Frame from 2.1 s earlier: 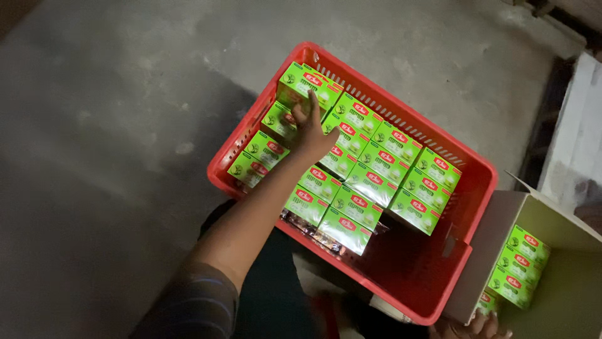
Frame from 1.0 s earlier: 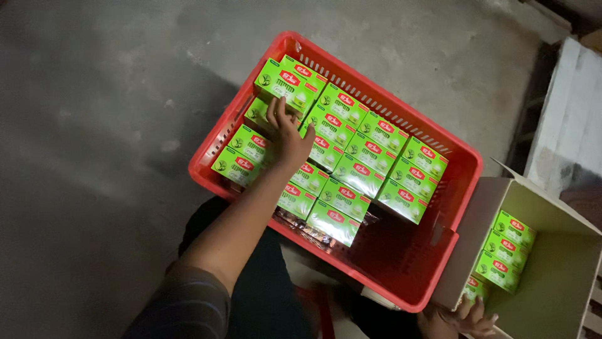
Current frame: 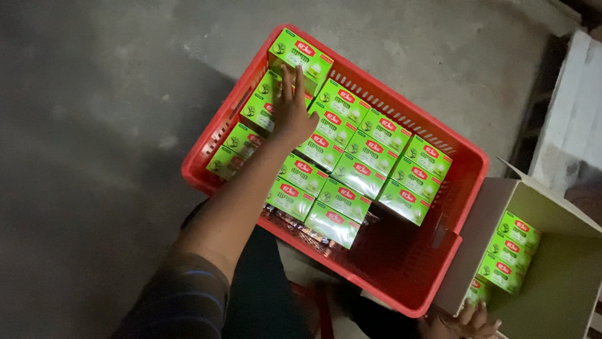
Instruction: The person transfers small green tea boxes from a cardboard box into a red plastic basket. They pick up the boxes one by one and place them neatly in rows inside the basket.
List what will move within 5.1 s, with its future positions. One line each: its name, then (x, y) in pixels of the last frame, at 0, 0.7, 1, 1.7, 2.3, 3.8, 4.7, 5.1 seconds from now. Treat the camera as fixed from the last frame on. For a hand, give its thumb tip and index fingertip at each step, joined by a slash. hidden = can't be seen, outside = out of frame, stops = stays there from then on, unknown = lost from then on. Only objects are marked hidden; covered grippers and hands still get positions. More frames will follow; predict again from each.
green tea box: (500, 273) (500, 273) (500, 273) (500, 273) (500, 273) (487, 279) (481, 275) (465, 272)
left hand: (315, 113)/(298, 65) (316, 115)/(301, 66) (318, 117)/(296, 67) (321, 122)/(293, 72) (358, 266)/(357, 248) (364, 259)/(358, 263) (360, 255)/(353, 260) (359, 253)/(352, 258)
right hand: (417, 306)/(447, 294) (419, 307)/(459, 298) (422, 303)/(466, 304) (443, 293)/(468, 296) (431, 310)/(458, 298) (474, 291)/(515, 277) (489, 304)/(501, 280) (466, 301)/(492, 276)

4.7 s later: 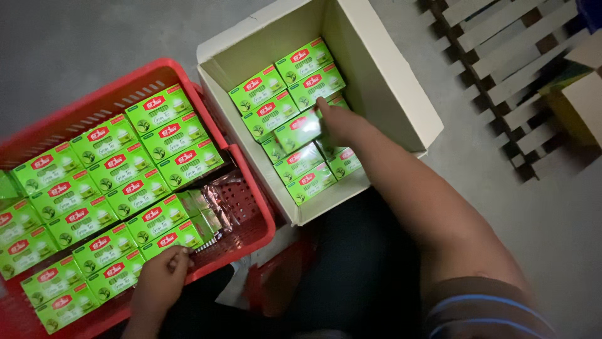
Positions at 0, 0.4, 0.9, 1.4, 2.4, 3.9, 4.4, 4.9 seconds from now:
green tea box: (301, 130) (290, 142) (300, 166) (206, 270) (18, 241) outside outside outside
left hand: (185, 253)/(194, 257) (185, 252)/(193, 255) (180, 256)/(183, 253) (178, 310)/(165, 286) outside outside (36, 212)/outside (46, 221)/outside
right hand: (327, 142)/(316, 113) (313, 162)/(308, 120) (329, 213)/(356, 157) (222, 338)/(221, 289) (296, 222)/(300, 175) unknown

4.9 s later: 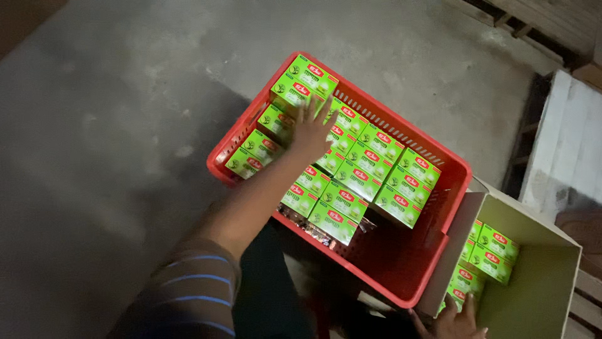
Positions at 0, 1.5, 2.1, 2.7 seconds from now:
green tea box: (468, 250) (471, 247) (457, 247) (532, 296)
left hand: (334, 142)/(338, 108) (371, 238)/(356, 247) (373, 231)/(363, 247) (373, 238)/(361, 239)
right hand: (410, 314)/(448, 295) (483, 262)/(482, 247) (461, 267)/(465, 254) (511, 317)/(555, 303)

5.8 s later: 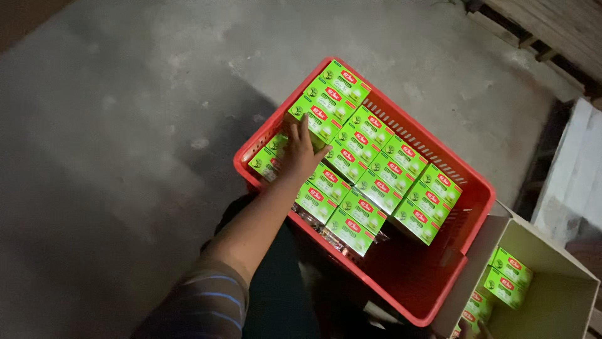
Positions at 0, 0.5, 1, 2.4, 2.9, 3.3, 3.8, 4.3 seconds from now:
green tea box: (505, 288) (505, 288) (505, 288) (499, 285) (490, 288) (545, 324) (421, 293) (380, 197)
left hand: (332, 149)/(305, 115) (329, 147)/(302, 113) (343, 198)/(348, 196) (408, 281)/(399, 284) (409, 281)/(396, 278) (412, 288)/(401, 281) (421, 301)/(402, 265) (377, 193)/(352, 177)

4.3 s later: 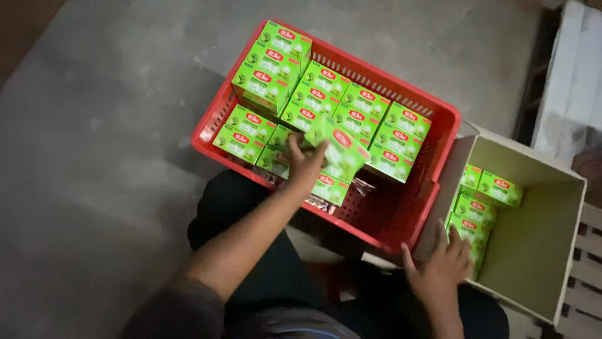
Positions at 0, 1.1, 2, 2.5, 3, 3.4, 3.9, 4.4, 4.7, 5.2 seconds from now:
green tea box: (337, 147) (330, 75) (331, 65) stops
left hand: (326, 142)/(305, 134) (321, 78)/(299, 86) (331, 74)/(324, 78) (360, 97)/(362, 60) (349, 87)/(351, 58) (348, 89)/(345, 57) (351, 92)/(347, 55) (370, 203)/(369, 204) (385, 218)/(374, 217) (384, 218)/(370, 223)
right hand: (403, 248)/(442, 223) (404, 249)/(419, 232) (404, 250)/(418, 232) (405, 252)/(417, 236) (403, 251)/(417, 234) (404, 250)/(415, 235) (405, 252)/(418, 236) (407, 251)/(416, 231) (441, 258)/(444, 246) (468, 195)/(474, 185)

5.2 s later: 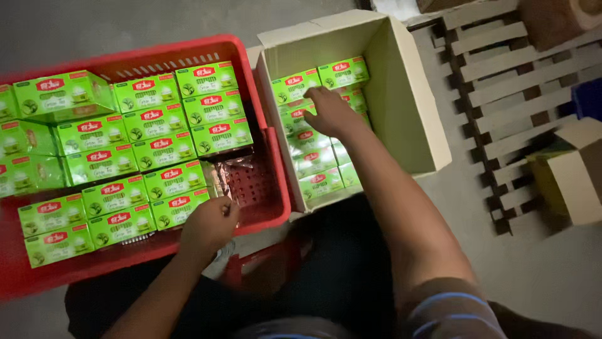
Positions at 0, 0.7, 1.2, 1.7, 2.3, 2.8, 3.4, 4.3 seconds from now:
green tea box: (295, 87) (295, 97) (301, 117) (201, 242) (83, 170) (67, 138) (58, 133) (60, 130)
left hand: (237, 207)/(232, 219) (232, 200)/(230, 210) (229, 207)/(227, 215) (199, 241)/(195, 218) (45, 182)/(62, 196) (39, 146)/(71, 157) (51, 147)/(53, 158) (151, 175)/(150, 176)
right hand: (304, 113)/(305, 98) (307, 107)/(304, 99) (314, 148)/(321, 113) (219, 278)/(207, 254) (289, 201)/(295, 184) (288, 197)/(288, 188) (283, 198)/(282, 192) (286, 195)/(291, 191)

